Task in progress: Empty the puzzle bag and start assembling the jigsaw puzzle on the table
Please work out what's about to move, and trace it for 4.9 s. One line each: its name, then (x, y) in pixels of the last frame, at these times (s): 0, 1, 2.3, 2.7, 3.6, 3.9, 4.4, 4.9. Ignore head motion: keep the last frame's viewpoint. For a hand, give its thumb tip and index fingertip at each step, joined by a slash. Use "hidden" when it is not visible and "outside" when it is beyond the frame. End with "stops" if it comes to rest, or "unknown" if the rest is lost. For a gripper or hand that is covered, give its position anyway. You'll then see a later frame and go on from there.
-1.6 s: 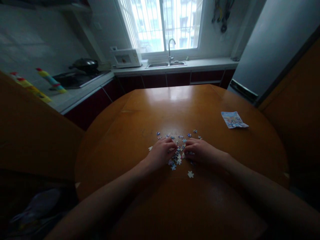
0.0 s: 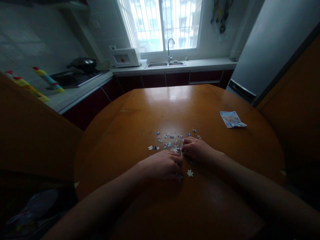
left hand: (182, 180)/(183, 178) (178, 154)/(179, 151) (168, 138)/(169, 138) (168, 137)/(169, 137) (168, 162)/(169, 162) (169, 163)/(169, 163) (162, 168)/(162, 170) (170, 153)/(170, 153)
right hand: (184, 152)/(183, 155) (188, 145)/(186, 145) (184, 150)/(184, 152) (185, 147)/(185, 150) (173, 163)/(173, 160) (171, 162)/(171, 162) (171, 175)/(173, 176) (179, 153)/(180, 156)

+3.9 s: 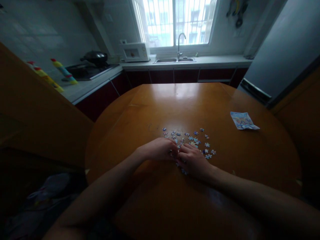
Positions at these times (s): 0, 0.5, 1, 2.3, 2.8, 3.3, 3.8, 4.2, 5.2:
left hand: (174, 159)/(174, 159) (167, 164)/(167, 166) (175, 150)/(176, 150) (169, 145)/(170, 147) (169, 145)/(169, 147) (173, 142)/(173, 143) (177, 145)/(176, 146) (177, 143)/(176, 145) (180, 146)/(179, 148)
right hand: (176, 159)/(176, 159) (176, 171)/(178, 173) (185, 150)/(186, 154) (180, 156)/(180, 156) (184, 154)/(184, 157) (207, 129)/(205, 131) (213, 134)/(211, 138) (214, 134)/(213, 134) (193, 141)/(192, 143)

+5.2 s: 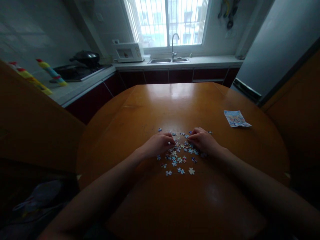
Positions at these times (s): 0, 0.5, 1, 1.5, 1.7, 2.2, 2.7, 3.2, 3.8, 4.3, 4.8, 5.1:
pile of jigsaw puzzle pieces: (180, 152) (180, 152) (180, 152) (174, 151) (177, 152) (179, 145) (180, 149) (181, 151) (180, 151) (180, 151) (179, 157) (180, 161)
left hand: (175, 147)/(175, 148) (175, 153)/(177, 155) (153, 137)/(151, 138) (167, 135)/(169, 128) (172, 142)/(175, 131) (190, 176)/(199, 155) (164, 129)/(166, 122) (176, 143)/(183, 136) (168, 128)/(175, 129) (166, 133)/(170, 131) (172, 139)/(175, 131) (176, 149)/(182, 137)
right hand: (189, 141)/(188, 143) (198, 134)/(197, 138) (197, 135)/(197, 138) (179, 158)/(172, 148) (188, 145)/(183, 134) (197, 131)/(195, 125) (193, 132)/(187, 129) (194, 154)/(189, 149) (193, 168)/(193, 174) (197, 136)/(194, 130) (187, 140)/(182, 133) (185, 149)/(178, 138)

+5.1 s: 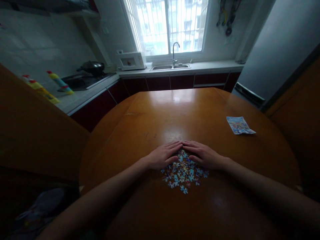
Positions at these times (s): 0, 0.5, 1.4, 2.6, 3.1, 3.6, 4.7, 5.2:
pile of jigsaw puzzle pieces: (183, 171) (186, 184) (187, 180) stops
left hand: (179, 158)/(185, 145) (180, 176)/(188, 159) (169, 133)/(172, 128) (168, 134)/(171, 132) (172, 152)/(171, 152) (162, 172)/(160, 171) (174, 146)/(172, 150) (175, 147)/(174, 150)
right hand: (188, 158)/(180, 147) (194, 180)/(185, 164) (198, 129)/(193, 127) (194, 132)/(193, 136) (195, 135)/(190, 135) (191, 136)/(189, 136) stops

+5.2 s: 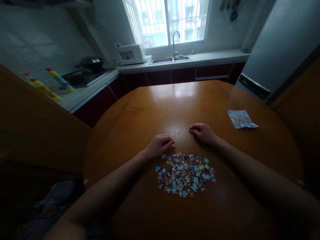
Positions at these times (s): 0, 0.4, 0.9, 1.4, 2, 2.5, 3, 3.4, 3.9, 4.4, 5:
left hand: (174, 142)/(173, 145) (174, 142)/(173, 145) (174, 141)/(173, 144) (174, 141)/(173, 144) (200, 187)/(200, 181) (197, 183)/(198, 180) (197, 180)/(194, 177) (179, 131)/(176, 131) stops
right hand: (191, 131)/(188, 131) (192, 138)/(190, 139) (189, 142)/(191, 145) (189, 131)/(191, 138) (189, 130)/(191, 138) (189, 129)/(190, 138) (189, 130)/(190, 138) (189, 131)/(190, 137) stops

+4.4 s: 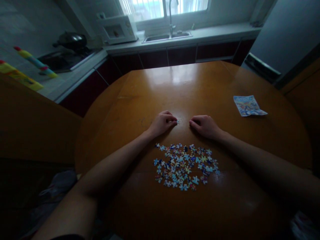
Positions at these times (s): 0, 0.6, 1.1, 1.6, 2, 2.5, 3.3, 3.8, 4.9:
pale blue puzzle piece: (178, 122) (178, 121) (178, 122) (178, 121) (178, 122) (178, 123) (180, 126) (184, 131) (184, 130)
blue-purple puzzle piece: hidden hidden hidden hidden hidden hidden (190, 123) (188, 127) (187, 130)
left hand: (177, 123)/(177, 121) (178, 123)/(177, 122) (178, 123)/(177, 122) (178, 123)/(177, 122) (178, 123)/(177, 122) (178, 123)/(177, 122) (180, 127)/(179, 126) (184, 133)/(182, 132) (183, 132)/(182, 131)
right hand: (190, 123)/(192, 127) (190, 122)/(192, 127) (190, 122)/(192, 127) (189, 125)/(189, 127) (180, 158)/(181, 159) (184, 157)/(180, 159) (189, 124)/(187, 122) (188, 127)/(186, 126) (188, 131)/(187, 131)

